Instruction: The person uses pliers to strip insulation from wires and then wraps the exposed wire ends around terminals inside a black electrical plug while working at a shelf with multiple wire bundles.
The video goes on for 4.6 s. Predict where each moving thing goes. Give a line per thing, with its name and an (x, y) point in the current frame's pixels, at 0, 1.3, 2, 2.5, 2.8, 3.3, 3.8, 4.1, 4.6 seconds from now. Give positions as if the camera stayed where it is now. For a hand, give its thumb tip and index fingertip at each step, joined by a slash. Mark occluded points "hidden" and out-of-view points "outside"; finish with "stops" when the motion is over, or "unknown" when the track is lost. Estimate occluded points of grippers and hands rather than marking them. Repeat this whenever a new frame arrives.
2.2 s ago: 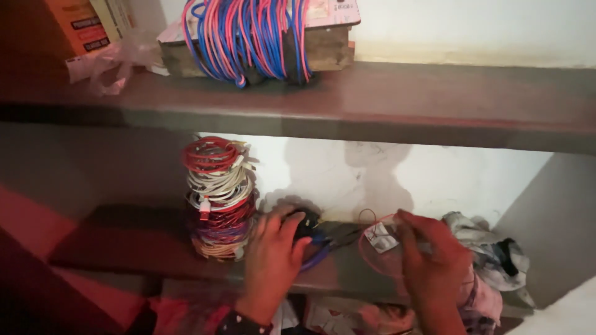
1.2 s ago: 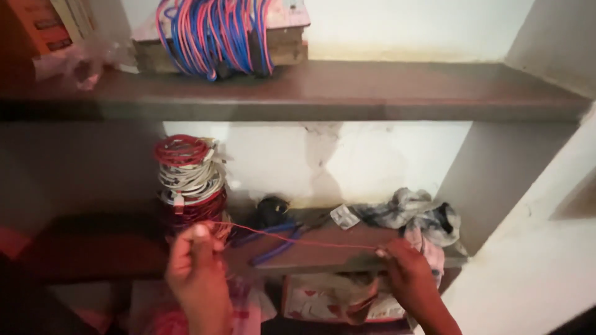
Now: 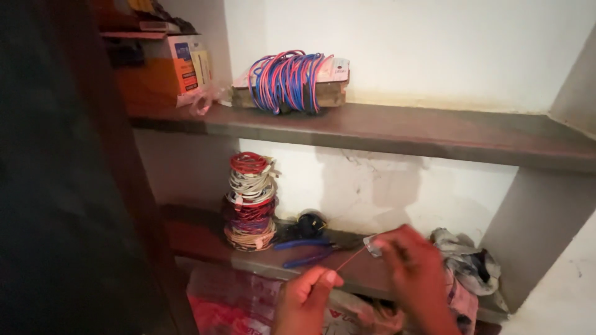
thin red wire: (350, 260) (321, 242) (303, 185) (336, 229) (330, 250) (323, 274) (360, 322) outside outside
extension board wrapped in blue and pink wire: (290, 83) (290, 83) (306, 67) (366, 163) (387, 231) (384, 281) (384, 304) (394, 298) (399, 287)
left hand: (331, 275)/(336, 284) (321, 167)/(334, 179) (257, 46)/(254, 56) (291, 168)/(299, 165) (300, 235)/(310, 233) (295, 234)/(309, 237) (358, 263)/(359, 264) (380, 280)/(373, 271) (391, 263)/(386, 262)
right hand: (379, 243)/(380, 241) (349, 158)/(350, 155) (341, 56)/(359, 56) (401, 190)/(408, 135) (422, 266)/(426, 221) (409, 314)/(419, 309) outside outside/(405, 333) (412, 326)/(412, 308)

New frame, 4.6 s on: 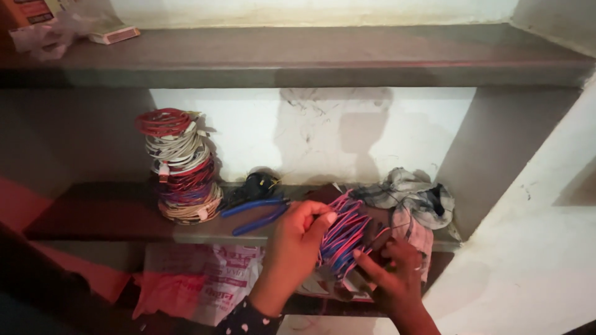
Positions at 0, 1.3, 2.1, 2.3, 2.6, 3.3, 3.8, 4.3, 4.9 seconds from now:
thin red wire: (325, 300) (280, 237) (292, 238) (280, 239) (281, 251) (295, 260) (294, 188) (301, 185) (292, 218)
extension board wrapped in blue and pink wire: (345, 234) (344, 220) (338, 218) (334, 217) (332, 216) (335, 215) (332, 211) (336, 208) (334, 196)
left hand: (330, 216)/(327, 214) (293, 187)/(293, 188) (294, 182)/(292, 186) (290, 196)/(291, 198) (300, 200)/(300, 200) (305, 195)/(305, 181) (297, 206)/(295, 174) (289, 183)/(290, 182) (281, 187)/(279, 181)
right hand: (360, 268)/(357, 255) (361, 266)/(379, 230) (357, 253)/(371, 232) (355, 253)/(367, 231) (355, 252)/(365, 229) (360, 245)/(372, 224) (361, 247)/(357, 205) (364, 243)/(364, 202) (365, 216)/(371, 186)

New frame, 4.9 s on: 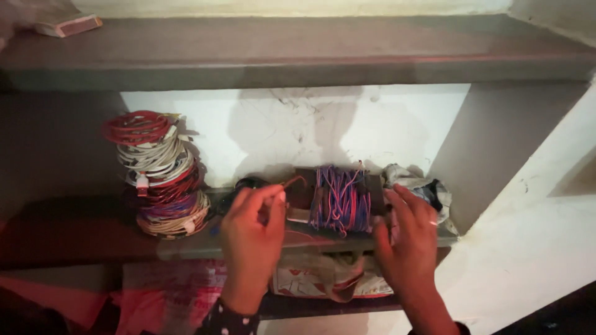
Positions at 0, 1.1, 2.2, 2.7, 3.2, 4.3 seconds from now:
thin red wire: (298, 233) (332, 246) (323, 234) (321, 219) (284, 190) (301, 251)
left hand: (283, 198)/(280, 190) (324, 251)/(326, 241) (298, 232)/(295, 232) (289, 213)/(290, 209) (274, 196)/(273, 198) (309, 204)/(308, 199)
right hand: (375, 223)/(381, 191) (345, 251)/(344, 245) (351, 240)/(352, 238) (353, 219)/(358, 216) (355, 224)/(375, 196) (380, 221)/(378, 195)

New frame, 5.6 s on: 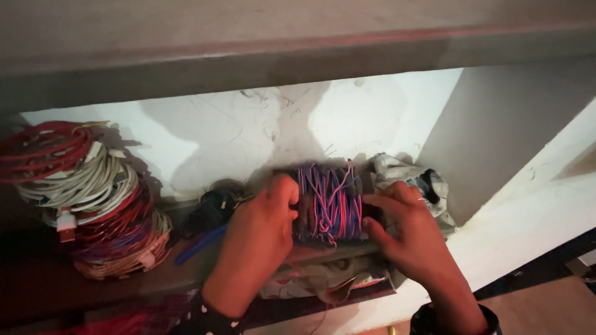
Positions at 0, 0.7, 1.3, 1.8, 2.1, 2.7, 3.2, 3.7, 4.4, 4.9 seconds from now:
thin red wire: (300, 274) (296, 256) (295, 250) (307, 250) (274, 246) (275, 262) (262, 295) (367, 200) (288, 240) (290, 229)
extension board wrapped in blue and pink wire: (327, 202) (325, 203) (325, 203) (328, 201) (331, 200) (329, 203) (323, 215) stops
left hand: (288, 210)/(290, 198) (287, 210)/(280, 208) (291, 201)/(286, 187) (294, 203)/(288, 185) (296, 198)/(283, 189) (295, 205)/(296, 198) (297, 207)/(294, 200) (304, 233)/(287, 223) (277, 244)/(275, 240) (300, 244)/(300, 238)
right hand: (368, 226)/(365, 199) (363, 227)/(365, 199) (363, 226)/(364, 199) (362, 226)/(363, 197) (363, 224)/(366, 197) (363, 208)/(375, 193) (366, 202)/(379, 186) (381, 209)/(377, 196) (385, 253)/(375, 232) (274, 221)/(281, 217)

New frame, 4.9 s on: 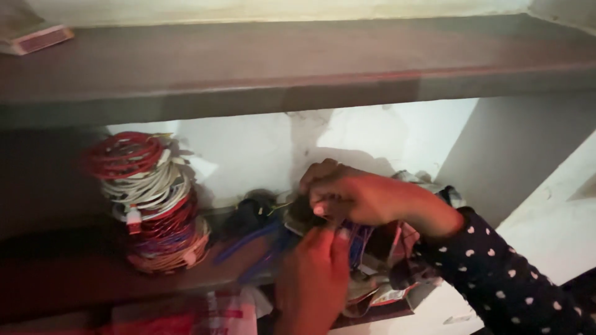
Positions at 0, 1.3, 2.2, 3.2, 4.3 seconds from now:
thin red wire: (331, 221) (363, 235) (343, 212) (320, 204) hidden
extension board wrapped in blue and pink wire: (352, 233) (342, 225) (352, 223) (367, 224) (369, 208)
left hand: (340, 234)/(338, 231) (316, 217)/(311, 230) (322, 212)/(323, 211) (376, 229)/(378, 213) (358, 195)/(345, 197)
right hand: (319, 213)/(323, 210) (387, 242)/(380, 255) (361, 182)/(359, 192) (329, 194)/(326, 191) (332, 224)/(339, 221)

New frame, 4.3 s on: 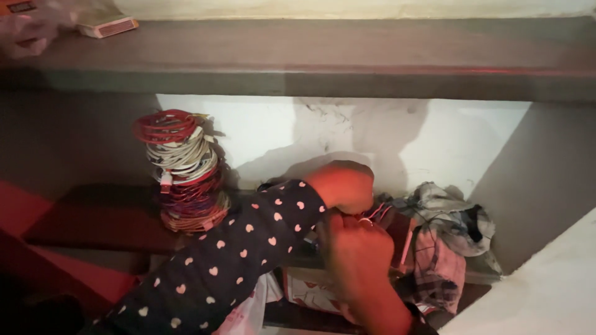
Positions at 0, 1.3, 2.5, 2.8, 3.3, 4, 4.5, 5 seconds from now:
thin red wire: hidden (401, 195) (394, 192) (334, 179) (383, 178) (395, 209) (416, 184) (366, 175)
extension board wrapped in blue and pink wire: (372, 221) (364, 223) (361, 236) (363, 234) (360, 226) (365, 225) (365, 219) (370, 231)
left hand: (365, 207)/(352, 207) (363, 227)/(365, 224) (380, 216)/(377, 207) (379, 215)/(372, 209) (363, 221)/(354, 221) (364, 198)/(356, 195) (357, 219)/(357, 212) (378, 231)/(383, 224)
right hand: (328, 229)/(335, 227) (386, 182)/(387, 183) (383, 240)/(393, 234) (376, 243)/(391, 229) (344, 243)/(345, 225) (409, 234)/(395, 239) (395, 177)/(389, 183) (337, 182)/(338, 177)

